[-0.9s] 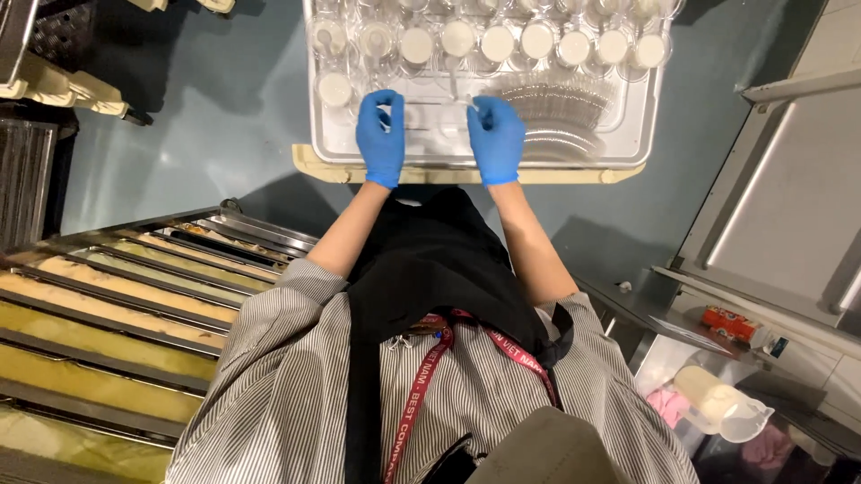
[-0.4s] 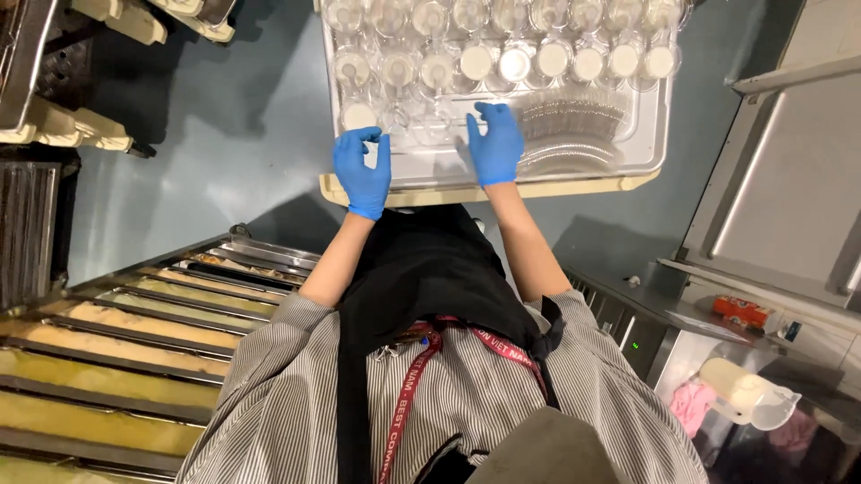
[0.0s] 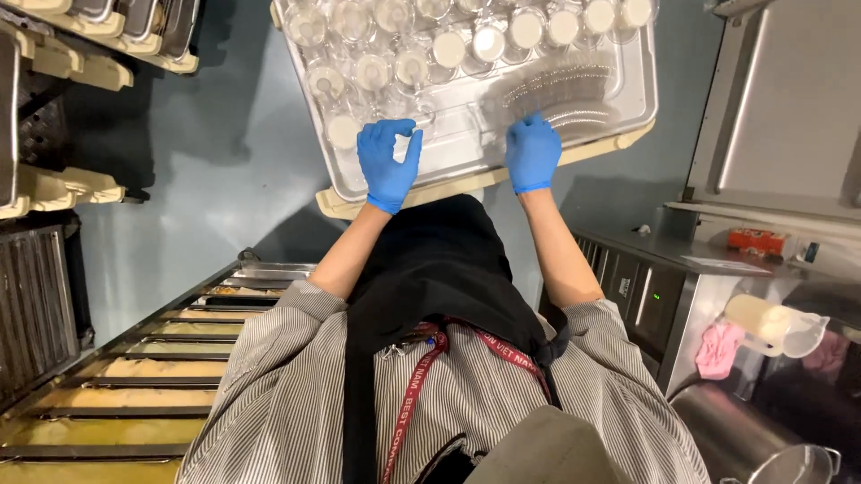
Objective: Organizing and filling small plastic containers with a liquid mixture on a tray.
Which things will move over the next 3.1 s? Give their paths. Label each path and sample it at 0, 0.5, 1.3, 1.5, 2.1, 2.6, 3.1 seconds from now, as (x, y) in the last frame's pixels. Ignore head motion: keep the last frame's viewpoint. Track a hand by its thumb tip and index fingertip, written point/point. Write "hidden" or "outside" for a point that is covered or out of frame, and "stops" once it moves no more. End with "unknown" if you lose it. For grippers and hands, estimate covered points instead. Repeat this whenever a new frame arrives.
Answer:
stacks of clear plastic cups: (560, 102) (560, 102) (560, 102) (562, 106) (485, 204) (427, 223) (457, 219)
small clear plastic cup: (500, 137) (459, 100) (440, 115) stops
left hand: (417, 132)/(410, 125) (402, 127)/(394, 121) (513, 132)/(499, 126) (544, 125)/(517, 122) (492, 193)/(487, 134) (409, 225)/(415, 191) (407, 246)/(415, 199)
right hand: (513, 133)/(515, 134) (476, 87)/(478, 73) (612, 70)/(634, 65) (593, 95)/(606, 102) (506, 181)/(490, 168) (429, 214)/(416, 208) (521, 212)/(497, 206)

